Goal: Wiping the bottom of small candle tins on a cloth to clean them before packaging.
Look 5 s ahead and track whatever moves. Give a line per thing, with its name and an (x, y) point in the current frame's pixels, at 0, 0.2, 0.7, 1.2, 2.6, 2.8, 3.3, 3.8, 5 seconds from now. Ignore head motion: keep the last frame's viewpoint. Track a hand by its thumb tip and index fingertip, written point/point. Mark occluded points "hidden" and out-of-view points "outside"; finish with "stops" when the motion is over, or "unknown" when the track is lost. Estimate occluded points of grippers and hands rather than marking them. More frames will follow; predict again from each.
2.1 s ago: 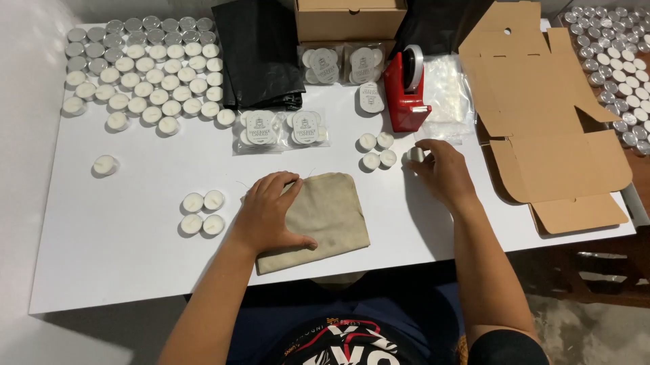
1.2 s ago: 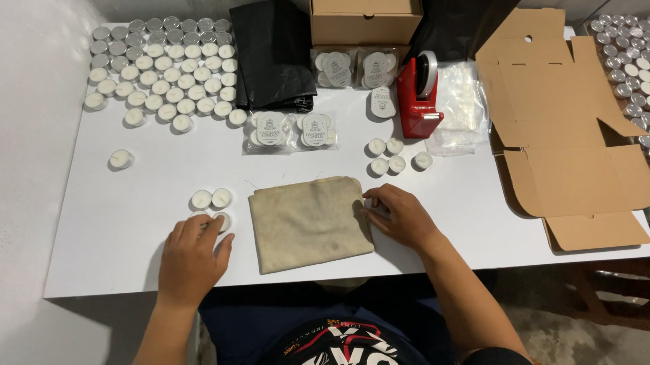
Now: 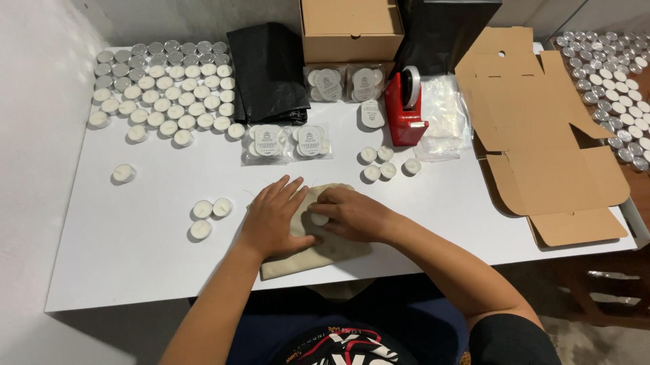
right hand: (323, 227)/(309, 211) (319, 228)/(317, 207) (314, 230)/(318, 208) (311, 232)/(312, 206) (319, 211)/(315, 205) (315, 221)/(316, 204) stops

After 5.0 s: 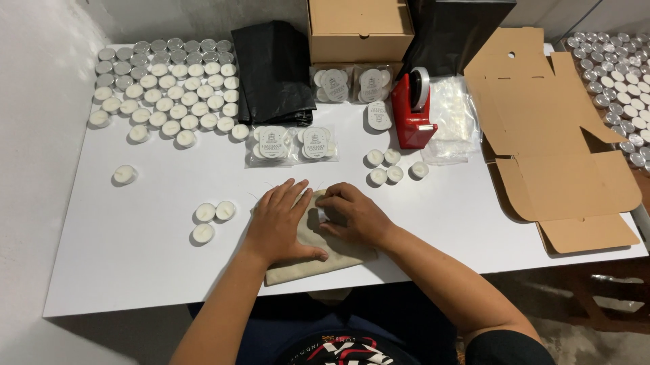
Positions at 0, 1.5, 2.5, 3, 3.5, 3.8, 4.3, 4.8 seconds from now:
white tealight candle in metal tin: (323, 215) (321, 215) (322, 217) (322, 225) (323, 230) (323, 215) stops
right hand: (322, 225)/(322, 205) (322, 218)/(318, 206) (320, 225)/(316, 206) (318, 233)/(324, 221) (320, 238)/(319, 222) (321, 226)/(320, 207) (320, 234)/(317, 209) (323, 223)/(322, 206)

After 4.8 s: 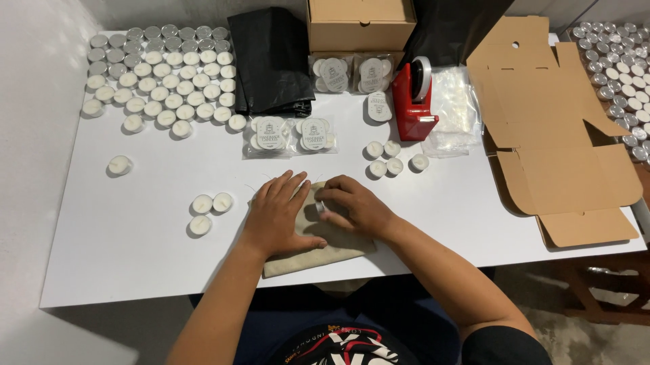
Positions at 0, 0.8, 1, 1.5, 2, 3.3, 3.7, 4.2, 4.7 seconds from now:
white tealight candle in metal tin: (320, 208) (322, 225) (325, 213) (334, 222) (446, 167) (435, 163) stops
white tealight candle in metal tin: (200, 225) (200, 225) (200, 225) (200, 225) (200, 225) (239, 229) (317, 217) stops
left hand: (329, 246)/(308, 185) (327, 243)/(309, 185) (328, 245)/(308, 186) (327, 243)/(308, 185) (332, 245)/(309, 186) (248, 233)/(240, 220) (320, 240)/(318, 191) (321, 250)/(306, 192) (321, 249)/(306, 190)
right hand: (322, 216)/(321, 199) (317, 237)/(321, 221) (322, 211)/(317, 202) (332, 236)/(325, 215) (439, 175)/(449, 158) (431, 170)/(438, 164) (333, 226)/(319, 208) (307, 231)/(314, 208) (311, 232)/(317, 208)

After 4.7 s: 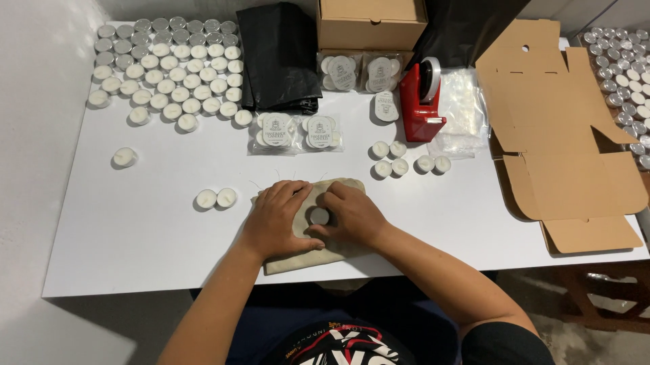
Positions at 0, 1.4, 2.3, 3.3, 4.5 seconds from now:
right hand: (314, 229)/(322, 206) (312, 230)/(319, 207) (319, 216)/(316, 197) (319, 234)/(321, 213) (318, 215)/(311, 196)

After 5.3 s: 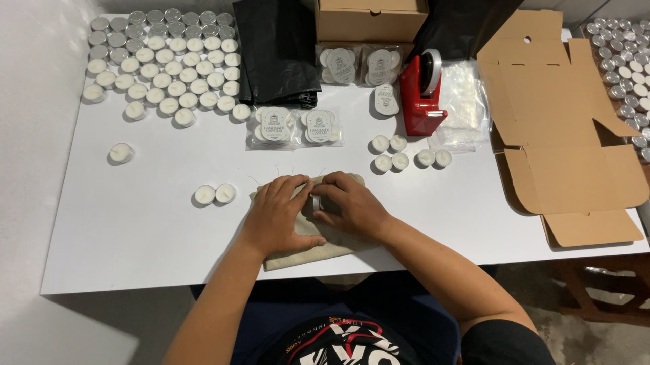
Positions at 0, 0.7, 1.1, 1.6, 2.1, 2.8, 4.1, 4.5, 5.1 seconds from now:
white tealight candle in metal tin: (317, 204) (321, 221) (318, 207) (318, 204) (320, 207) (324, 207) (316, 210) stops
right hand: (316, 213)/(315, 192) (318, 234)/(318, 213) (316, 217)/(316, 195) (315, 216)/(314, 192) (317, 222)/(315, 197) (323, 218)/(319, 198) (315, 220)/(310, 198) (308, 229)/(310, 195) (313, 221)/(313, 203)

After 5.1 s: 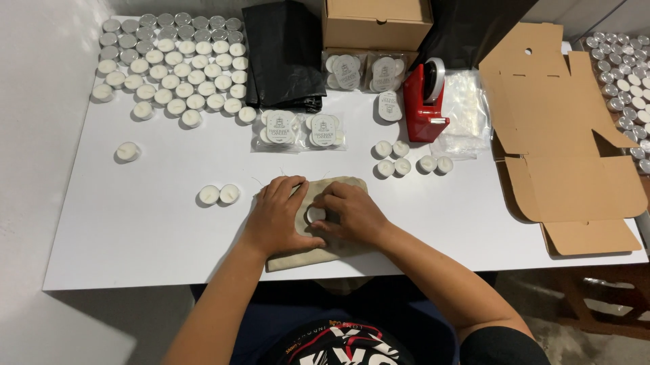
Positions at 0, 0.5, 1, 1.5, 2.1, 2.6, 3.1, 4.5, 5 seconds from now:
white tealight candle in metal tin: (316, 214) (318, 217) (315, 218) (315, 216) (432, 183) stops
white tealight candle in metal tin: (230, 194) (230, 194) (230, 194) (230, 194) (230, 194) (230, 194) (234, 193) (322, 215) (319, 215)
left hand: (327, 243)/(306, 186) (323, 240)/(306, 186) (323, 242)/(307, 186) (325, 243)/(306, 186) (329, 246)/(307, 187) (245, 199)/(237, 179) (237, 204)/(235, 184) (318, 243)/(304, 186) (318, 242)/(304, 185)
right hand: (315, 224)/(316, 206) (309, 226)/(319, 207) (309, 231)/(318, 207) (308, 228)/(317, 205) (425, 190)/(445, 182) (435, 183)/(453, 180) (433, 184)/(447, 179) (317, 227)/(325, 206) (313, 227)/(326, 206)

